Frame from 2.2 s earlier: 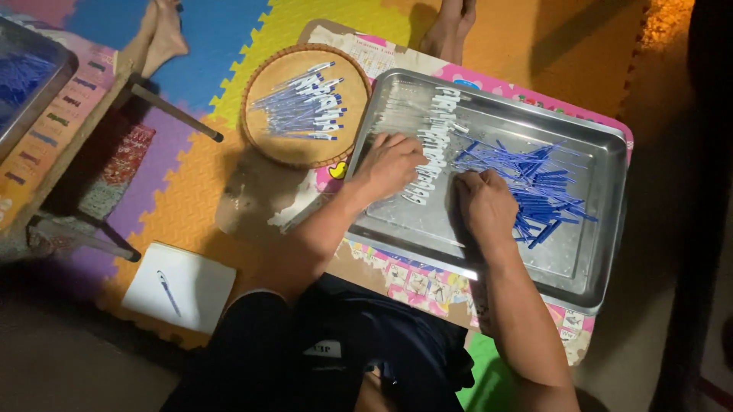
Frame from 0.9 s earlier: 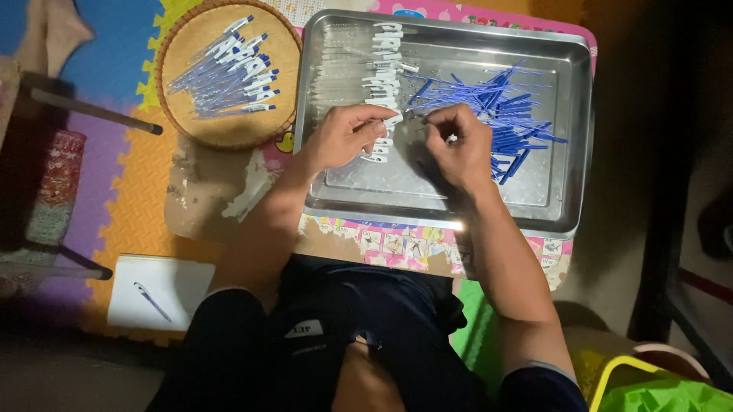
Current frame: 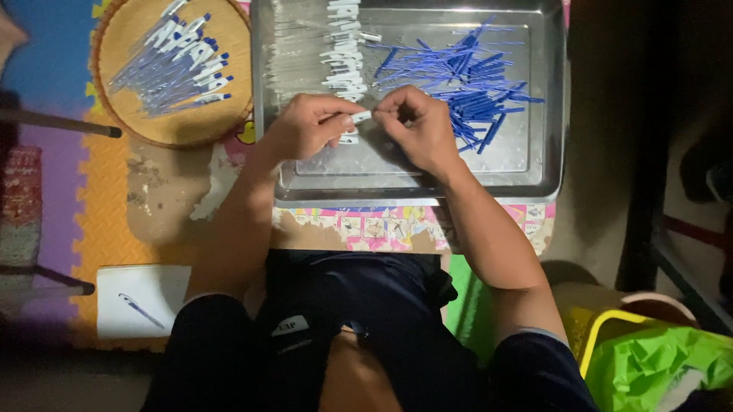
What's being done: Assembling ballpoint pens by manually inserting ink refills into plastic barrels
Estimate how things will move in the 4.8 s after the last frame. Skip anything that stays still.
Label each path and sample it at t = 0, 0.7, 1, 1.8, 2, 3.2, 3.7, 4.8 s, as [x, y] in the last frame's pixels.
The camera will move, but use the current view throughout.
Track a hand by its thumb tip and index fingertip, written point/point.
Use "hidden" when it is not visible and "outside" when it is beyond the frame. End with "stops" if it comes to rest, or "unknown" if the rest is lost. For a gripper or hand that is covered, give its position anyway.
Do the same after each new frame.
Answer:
clear pen barrel with white clip: [353, 119] [349, 104] [351, 108] [354, 119] [360, 129] [347, 115] [341, 105] [343, 116]
left hand: [345, 118]/[359, 107] [342, 108]/[358, 94] [343, 110]/[359, 97] [342, 121]/[359, 111] [355, 127]/[369, 123] [359, 116]/[366, 109] [352, 103]/[357, 109] [353, 122]/[363, 101]
right hand: [377, 114]/[380, 107] [445, 110]/[451, 110] [446, 112]/[449, 113] [388, 116]/[388, 113] [386, 124]/[389, 122] [374, 116]/[368, 98] [385, 104]/[390, 90] [392, 100]/[401, 90]

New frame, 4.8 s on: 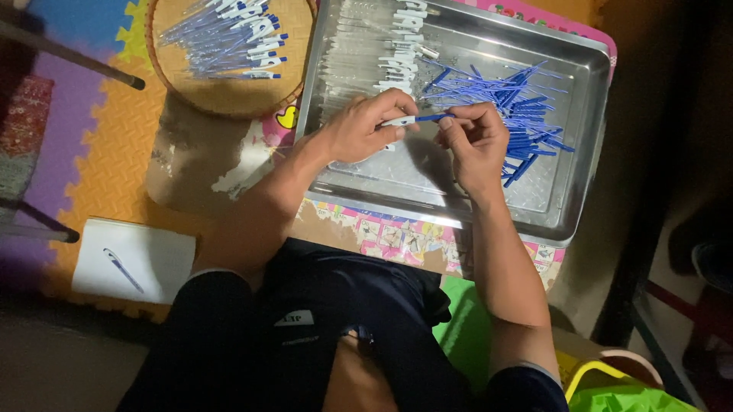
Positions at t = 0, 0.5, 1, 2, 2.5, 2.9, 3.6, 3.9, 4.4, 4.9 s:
clear pen barrel with white clip: [392, 122] [393, 128] [398, 112] [250, 76] stops
clear pen barrel with white clip: hidden hidden hidden hidden hidden [387, 112] [397, 128] [405, 111] [402, 109] [400, 104]
blue pen plunger: [432, 118] [423, 122] [421, 109] [328, 88] [278, 77] stops
left hand: [402, 131]/[418, 114] [406, 136]/[416, 120] [398, 110]/[410, 99] [359, 81]/[360, 79] [375, 109]/[379, 104] [394, 114]/[389, 109] [395, 128]/[394, 120] [401, 114]/[403, 108] [395, 107]/[409, 99] [391, 101]/[404, 96]
right hand: [443, 119]/[454, 111] [424, 127]/[430, 124] [434, 123]/[438, 109] [450, 117]/[448, 110] [409, 129]/[407, 123] [442, 129]/[445, 133] [424, 136]/[425, 136] [486, 102]/[486, 81] [479, 99]/[476, 98] [471, 102]/[467, 98]

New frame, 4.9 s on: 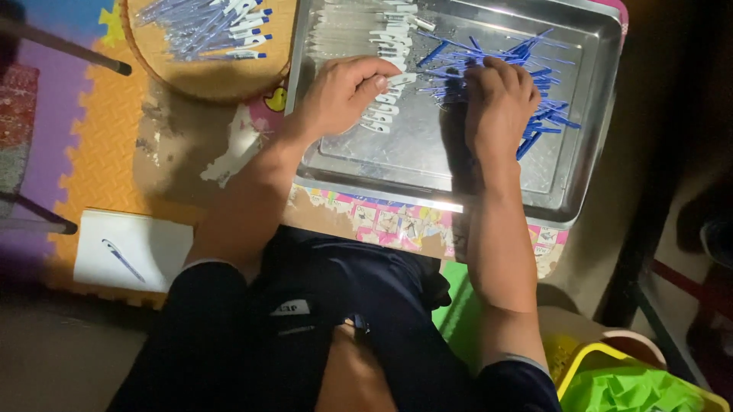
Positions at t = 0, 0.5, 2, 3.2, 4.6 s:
clear pen barrel with white clip: [392, 81] [390, 81] [395, 93] [393, 103] hidden
blue pen plunger: hidden hidden [465, 113] [431, 102] hidden
left hand: [382, 78]/[396, 72] [381, 77]/[395, 73] [392, 93]/[409, 84] [387, 104]/[410, 92] unknown
right hand: [468, 76]/[464, 72] [469, 82]/[459, 74] [479, 91]/[476, 92] [442, 102]/[446, 89] [479, 114]/[479, 108]

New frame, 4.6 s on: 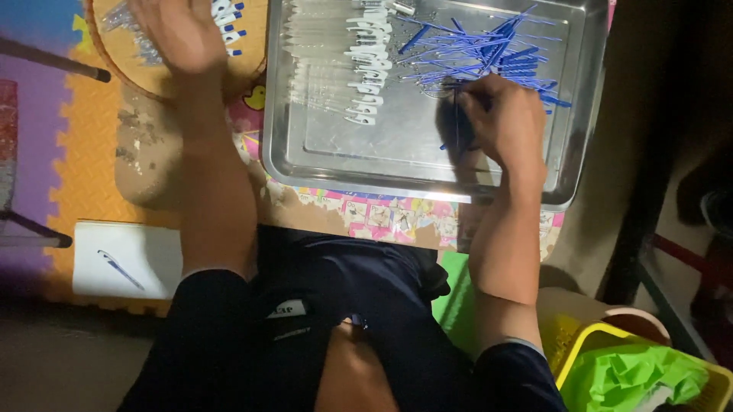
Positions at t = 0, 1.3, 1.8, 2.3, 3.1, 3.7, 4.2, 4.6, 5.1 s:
clear pen barrel with white clip: hidden [378, 79] [376, 75] [377, 81] [379, 88] [381, 102] [380, 76] [382, 90] [379, 87]
right hand: [465, 99]/[465, 93] [435, 96]/[434, 87] [435, 84]/[434, 78] [432, 89]/[429, 86] [423, 92]/[422, 92] [409, 101]/[419, 95] [453, 124]/[475, 133] [456, 137]/[465, 139] [456, 135]/[465, 140]

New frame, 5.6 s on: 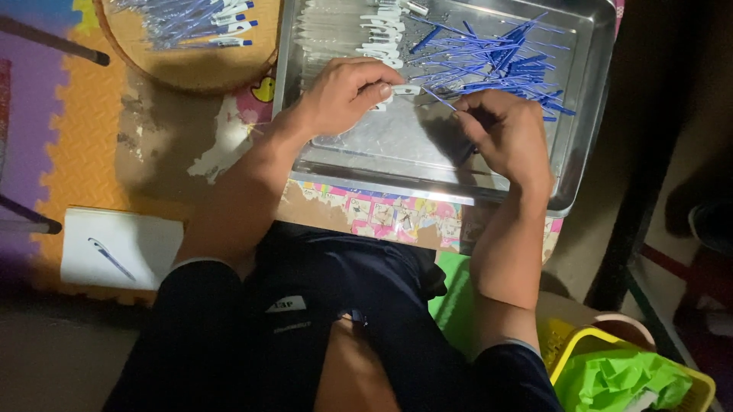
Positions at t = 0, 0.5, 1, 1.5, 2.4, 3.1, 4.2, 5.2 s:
clear pen barrel with white clip: [395, 90] [396, 93] [394, 93] [403, 106] [395, 85] [396, 84] [399, 96] hidden
left hand: [387, 86]/[402, 81] [390, 89]/[403, 84] [388, 89]/[402, 84] [396, 100]/[408, 94] [389, 82]/[401, 78] [391, 79]/[402, 75] [390, 103]/[412, 82] [187, 8]/[197, 8]
right hand: [460, 114]/[458, 111] [455, 116]/[454, 116] [459, 110]/[460, 110] [439, 118]/[440, 92] [471, 106]/[478, 109] [439, 101]/[442, 97] [450, 82]/[461, 90] [503, 66]/[494, 56]

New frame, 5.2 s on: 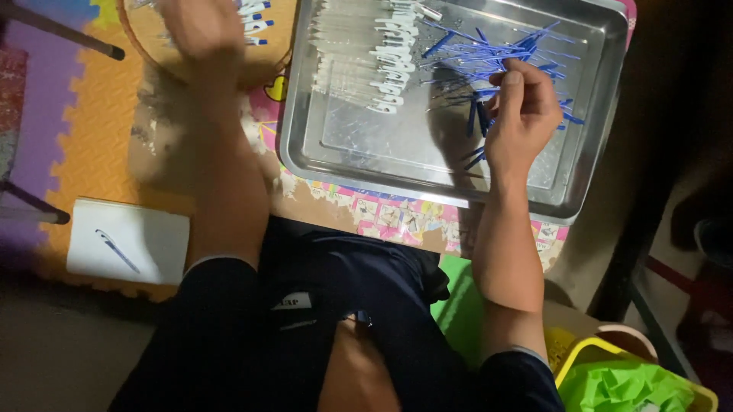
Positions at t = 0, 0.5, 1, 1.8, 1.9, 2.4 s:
left hand: [204, 8]/[213, 9] [360, 64]/[362, 77] [372, 117]/[376, 105] [391, 84]/[390, 87] [390, 82]/[391, 82] [394, 85]/[398, 84]
right hand: [512, 75]/[504, 64] [458, 103]/[453, 97] [420, 89]/[419, 75] [441, 95]/[440, 81] [446, 93]/[443, 86] [448, 91]/[446, 89]

